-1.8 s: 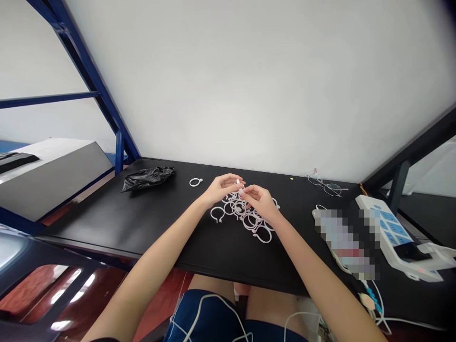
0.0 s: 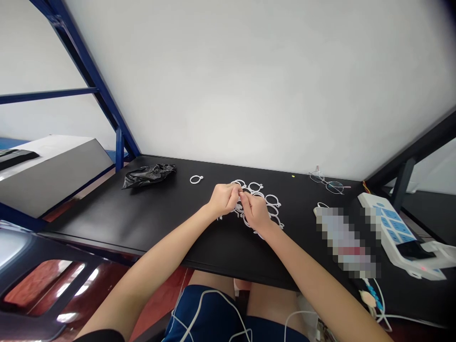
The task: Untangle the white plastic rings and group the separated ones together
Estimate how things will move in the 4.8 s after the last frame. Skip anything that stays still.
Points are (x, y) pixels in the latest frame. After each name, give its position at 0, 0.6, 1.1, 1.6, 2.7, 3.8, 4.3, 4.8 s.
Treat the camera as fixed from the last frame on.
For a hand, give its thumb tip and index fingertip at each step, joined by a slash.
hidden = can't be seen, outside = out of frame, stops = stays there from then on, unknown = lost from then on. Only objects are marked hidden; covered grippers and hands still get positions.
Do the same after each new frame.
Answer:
white plastic ring: (239, 193) (239, 194) (239, 193) (239, 193) (239, 193) (190, 171) (190, 174) (189, 176)
left hand: (238, 187)/(241, 197) (237, 187)/(242, 197) (238, 187)/(242, 196) (236, 187)/(242, 196) (236, 187)/(241, 196) (194, 167)/(194, 174) (200, 173)/(196, 176) (194, 169)/(194, 175)
right hand: (242, 194)/(242, 207) (242, 194)/(244, 208) (243, 194)/(245, 208) (243, 194)/(245, 207) (243, 194)/(245, 207) (251, 187)/(262, 200) (253, 187)/(263, 200) (256, 184)/(267, 199)

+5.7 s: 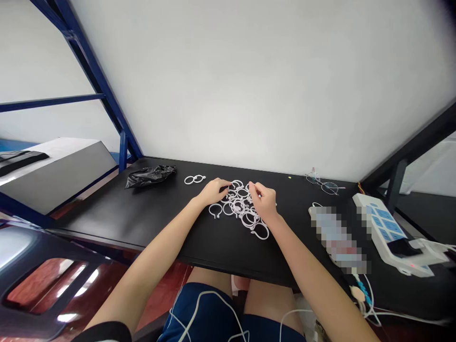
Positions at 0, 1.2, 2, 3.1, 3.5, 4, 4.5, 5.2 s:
white plastic ring: hidden (230, 186) (243, 189) (243, 188) (243, 189) (247, 189) (244, 189) (236, 183)
left hand: (228, 189)/(233, 184) (233, 188)/(232, 184) (241, 197)/(242, 192) (241, 188)/(242, 186) (243, 189)/(241, 187) (248, 197)/(249, 190) (247, 197)/(239, 190) (242, 191)/(232, 183)
right hand: (251, 184)/(260, 198) (250, 184)/(259, 198) (237, 193)/(241, 184) (239, 192)/(241, 186) (236, 194)/(241, 193) (250, 184)/(249, 189) (250, 184)/(246, 184) (245, 185)/(243, 185)

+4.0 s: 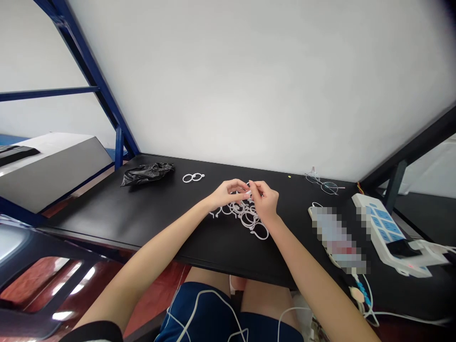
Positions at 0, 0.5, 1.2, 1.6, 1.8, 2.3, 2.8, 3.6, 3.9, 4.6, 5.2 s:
white plastic ring: (247, 189) (244, 189) (236, 182) (235, 182) (235, 184) (236, 185) (236, 186) (236, 185) (236, 187) (235, 186) (239, 181)
left hand: (248, 197)/(249, 190) (247, 197)/(239, 190) (242, 190)/(231, 183) (239, 189)/(237, 182) (239, 188)/(240, 181) (240, 190)/(244, 185) (240, 190)/(245, 186) (240, 191)/(245, 186) (240, 191)/(244, 186) (239, 191)/(245, 185) (240, 186)/(241, 177)
right hand: (250, 184)/(249, 188) (251, 184)/(246, 183) (245, 185)/(243, 184) (241, 189)/(241, 190) (242, 188)/(241, 190) (242, 189)/(240, 190) (242, 189)/(240, 192) (242, 189)/(241, 192) (242, 189)/(241, 192) (241, 189)/(239, 190) (246, 182)/(247, 182)

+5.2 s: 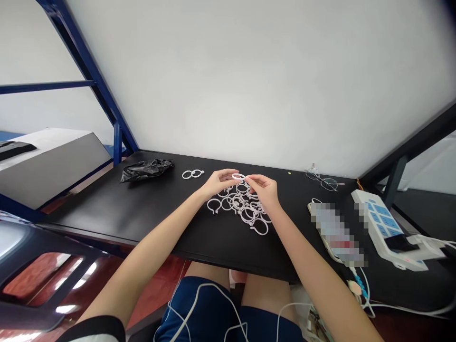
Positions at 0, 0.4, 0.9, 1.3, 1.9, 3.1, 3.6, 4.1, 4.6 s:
white plastic ring: (239, 177) (234, 180) (230, 180) (229, 180) (237, 187) (234, 186) stops
left hand: (240, 181)/(240, 173) (241, 182)/(242, 179) (242, 180)/(235, 187) (240, 179)/(234, 190) (240, 177)/(240, 193) (234, 180)/(237, 192) stops
right hand: (246, 178)/(247, 178) (242, 182)/(242, 181) (239, 183)/(241, 184) (239, 183)/(236, 193) (247, 183)/(244, 198) (241, 187)/(243, 204) stops

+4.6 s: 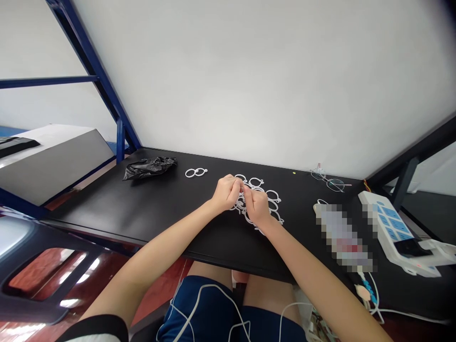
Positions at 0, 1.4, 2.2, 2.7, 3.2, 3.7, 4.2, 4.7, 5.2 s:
white plastic ring: (239, 186) (226, 175) (205, 177) stops
white plastic ring: (255, 182) (255, 182) (260, 182) (252, 177) (244, 182) stops
left hand: (238, 180)/(242, 192) (231, 177)/(232, 174) (213, 177)/(209, 174) (230, 177)/(235, 169) (245, 190)/(248, 176) (244, 187)/(248, 178) (246, 188)/(248, 179) stops
right hand: (246, 188)/(247, 205) (263, 183)/(257, 179) (270, 186)/(264, 182) (259, 183)/(254, 182) (251, 186)/(245, 185) (250, 184)/(246, 183) (247, 185)/(244, 183) (247, 185)/(245, 187) (247, 184)/(245, 189)

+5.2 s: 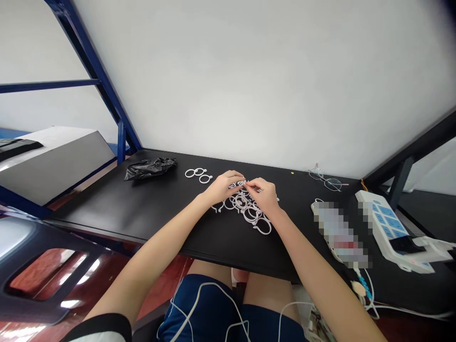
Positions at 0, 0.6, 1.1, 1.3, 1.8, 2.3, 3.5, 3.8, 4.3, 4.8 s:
white plastic ring: (239, 181) (239, 183) (239, 182) (239, 182) (223, 173) (216, 171) (213, 173) (213, 173) hidden hidden
white plastic ring: hidden hidden hidden hidden hidden (250, 188) (250, 184) (256, 179) (253, 178) (250, 180)
left hand: (243, 187)/(247, 182) (244, 187)/(247, 182) (244, 187)/(247, 182) (244, 187)/(247, 183) (230, 174)/(226, 171) (221, 168)/(217, 173) (216, 175)/(216, 173) (217, 173)/(213, 176) (215, 174)/(212, 176) (229, 175)/(231, 170)
right hand: (246, 185)/(244, 189) (246, 185)/(245, 188) (246, 185)/(244, 189) (246, 185)/(244, 187) (245, 190)/(244, 185) (249, 187)/(247, 184) (253, 181)/(254, 188) (256, 176)/(258, 183) (255, 177)/(257, 177) (252, 179)/(254, 181)

